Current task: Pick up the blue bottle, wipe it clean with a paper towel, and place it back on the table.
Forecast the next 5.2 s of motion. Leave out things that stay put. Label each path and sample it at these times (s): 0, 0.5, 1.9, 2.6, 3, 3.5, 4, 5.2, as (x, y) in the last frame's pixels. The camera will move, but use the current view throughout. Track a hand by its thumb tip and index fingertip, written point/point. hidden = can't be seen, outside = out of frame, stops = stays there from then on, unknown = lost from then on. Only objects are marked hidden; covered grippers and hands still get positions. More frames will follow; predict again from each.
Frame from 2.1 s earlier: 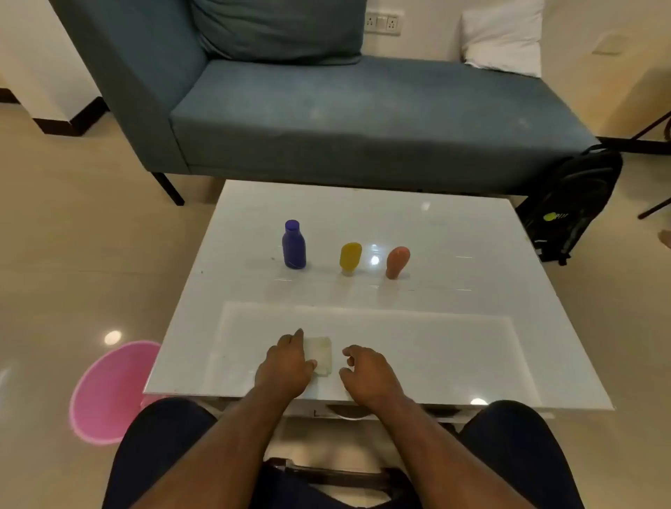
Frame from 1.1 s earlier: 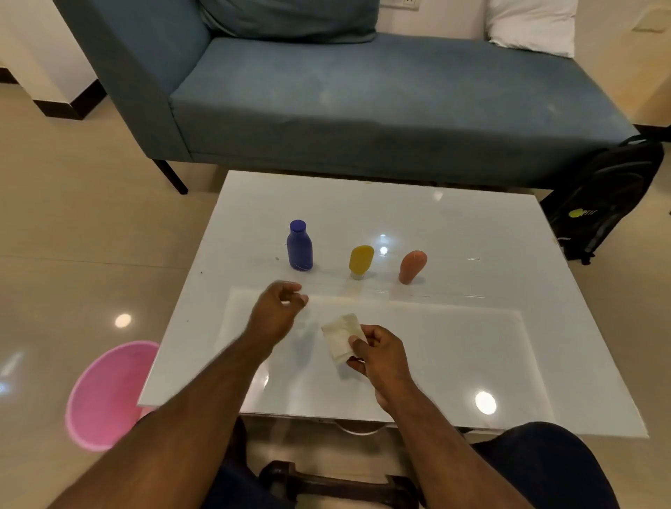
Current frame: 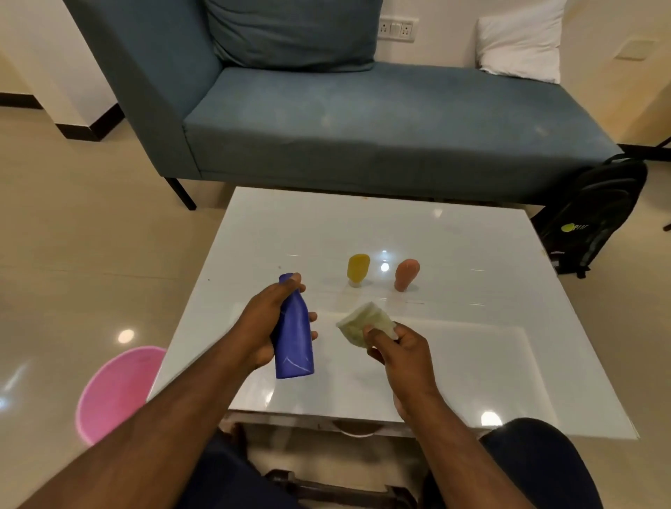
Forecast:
blue bottle: (292, 330) (317, 390) (326, 385) (320, 377) (321, 374) (321, 366) (318, 366) (324, 384)
white paper towel: (364, 324) (363, 357) (313, 358) (319, 389) (319, 383) (309, 413) (317, 402) (320, 352)
left hand: (302, 281)/(307, 296) (319, 354)/(337, 356) (319, 359)/(343, 359) (305, 348)/(337, 358) (306, 347)/(339, 356) (299, 346)/(329, 345) (298, 344)/(328, 344) (292, 347)/(339, 360)
right hand: (370, 326)/(371, 321) (368, 365)/(364, 351) (325, 356)/(322, 343) (329, 400)/(323, 375) (327, 403)/(320, 380) (322, 432)/(310, 406) (327, 425)/(317, 403) (329, 382)/(319, 360)

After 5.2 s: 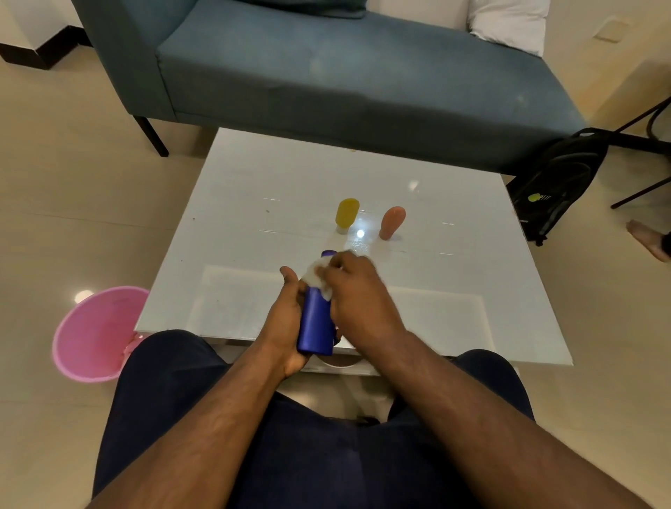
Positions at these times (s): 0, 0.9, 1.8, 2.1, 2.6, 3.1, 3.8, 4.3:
blue bottle: (319, 305) (313, 292) (303, 289) (300, 287) (297, 290) (311, 297) (315, 299) (313, 305)
white paper towel: (318, 274) (297, 312) (295, 326) (301, 314) (304, 315) (310, 269) (315, 262) (307, 280)
left hand: (291, 269)/(333, 284) (264, 268)/(316, 268) (292, 265)/(319, 281) (287, 266)/(314, 277) (282, 269)/(310, 277) (294, 270)/(321, 283) (293, 269)/(329, 282) (290, 267)/(326, 279)
right hand: (326, 300)/(316, 281) (307, 340)/(295, 320) (299, 343)/(291, 323) (313, 322)/(305, 309) (318, 319)/(310, 312) (322, 271)/(311, 267) (318, 279)/(311, 265) (318, 294)/(308, 279)

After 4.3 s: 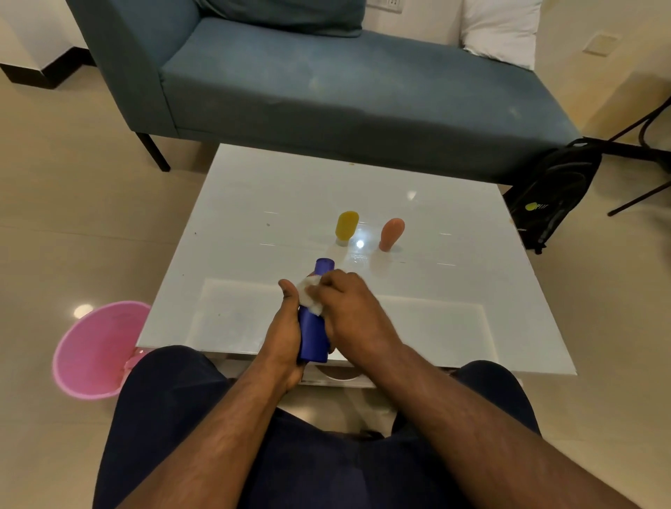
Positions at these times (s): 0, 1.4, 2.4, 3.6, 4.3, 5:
blue bottle: (315, 318) (309, 311) (307, 306) (313, 320) stops
white paper towel: (308, 294) (316, 295) (309, 307) (306, 307) (320, 284) (322, 298)
left hand: (292, 281)/(327, 292) (303, 287)/(319, 297) (297, 286)/(322, 295) (291, 282)/(322, 289) (319, 290)/(331, 292) (318, 294)/(331, 298)
right hand: (319, 307)/(309, 292) (321, 294)/(320, 293) (314, 308)/(312, 302) (315, 319)/(303, 305) (329, 291)/(321, 286) (327, 309)/(323, 298)

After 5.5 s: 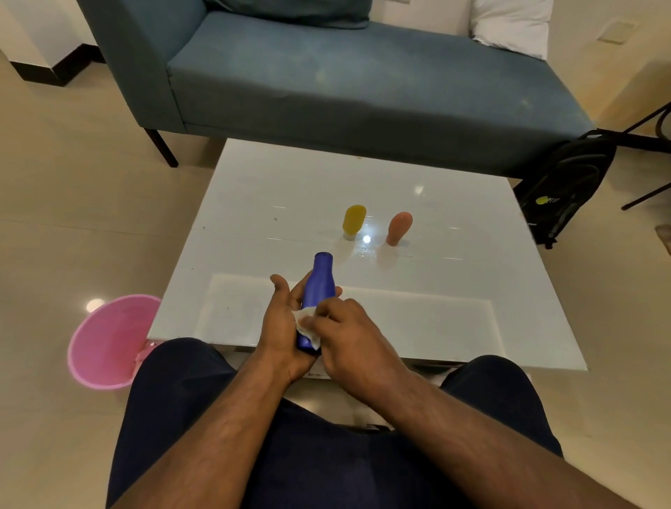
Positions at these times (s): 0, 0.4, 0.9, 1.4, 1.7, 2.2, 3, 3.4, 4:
blue bottle: (318, 298) (310, 299) (300, 296) (304, 296) (307, 299) (316, 301) (317, 301) (318, 300) (320, 311)
white paper towel: (305, 323) (299, 331) (303, 325) (313, 313) (311, 292) (316, 262) (320, 288) (306, 321) (318, 284)
left hand: (279, 276)/(325, 278) (281, 273)/(315, 282) (290, 281)/(317, 287) (300, 278)/(318, 286) (302, 276)/(320, 287) (311, 277)/(324, 289) (314, 279)/(326, 284) (308, 280)/(334, 289) (299, 278)/(328, 287)
right hand: (314, 337)/(304, 316) (306, 346)/(293, 327) (315, 340)/(304, 331) (320, 304)/(318, 300) (321, 290)/(317, 287) (331, 264)/(322, 258) (332, 287)/(324, 283) (318, 334)/(305, 318) (329, 302)/(321, 280)

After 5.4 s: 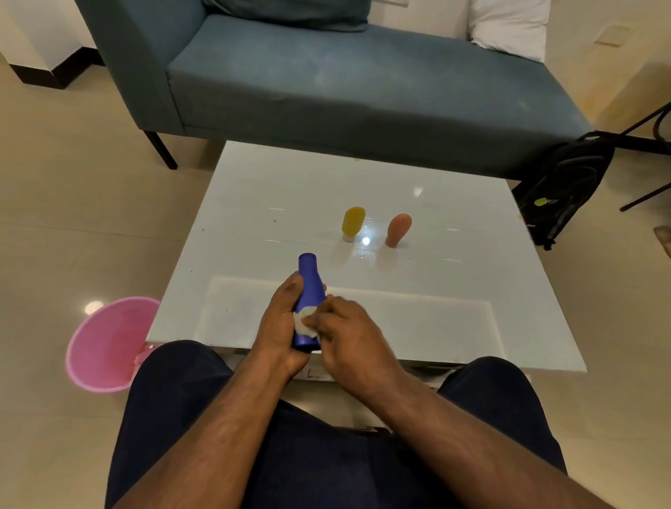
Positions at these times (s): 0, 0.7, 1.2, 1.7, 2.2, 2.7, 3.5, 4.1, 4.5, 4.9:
white paper towel: (305, 321) (315, 318) (301, 315) (303, 307) (304, 306) (320, 274) (327, 277) (322, 281) (318, 279) (316, 287)
left hand: (301, 279)/(318, 286) (293, 284)/(312, 287) (296, 281)/(318, 296) (307, 282)/(336, 294) (303, 281)/(334, 295) (307, 279)/(339, 293) (308, 281)/(335, 293) stops
right hand: (318, 328)/(308, 313) (328, 317)/(319, 311) (311, 314)/(303, 306) (308, 324)/(297, 311) (312, 320)/(310, 315) (324, 278)/(319, 270) (332, 278)/(328, 272) (326, 283)/(323, 281) (320, 288)/(320, 270) (318, 294)/(317, 278)

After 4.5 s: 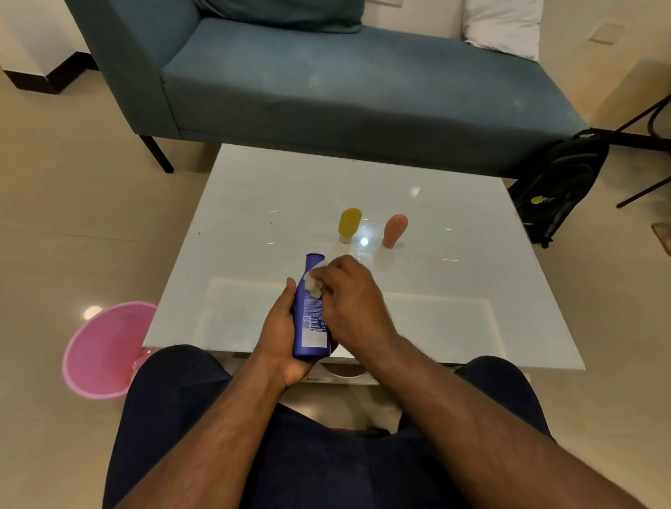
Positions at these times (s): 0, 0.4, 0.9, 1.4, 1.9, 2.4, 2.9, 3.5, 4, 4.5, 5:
blue bottle: (310, 307) (309, 307) (305, 300) (295, 302) (289, 301) (311, 305) (317, 306) (313, 304) (321, 308) (319, 307) (309, 301)
white paper towel: (313, 281) (311, 289) (299, 325) (295, 335) (295, 331) (319, 279) (324, 280) (312, 288) (327, 270) (321, 278) (318, 306)
left hand: (300, 283)/(330, 293) (291, 282)/(329, 293) (295, 280)/(326, 296) (278, 283)/(309, 293) (273, 287)/(304, 293) (302, 284)/(319, 297) (311, 285)/(326, 292) (303, 278)/(326, 287) (297, 279)/(335, 296) (298, 281)/(326, 298) (303, 282)/(327, 293)
right hand: (316, 290)/(316, 273) (314, 296)/(313, 280) (301, 335)/(294, 319) (306, 351)/(293, 339) (303, 344)/(300, 329) (324, 274)/(321, 272) (329, 272)/(329, 270) (320, 282)/(316, 280) (333, 272)/(328, 269) (329, 286)/(319, 276) (329, 309)/(319, 306)

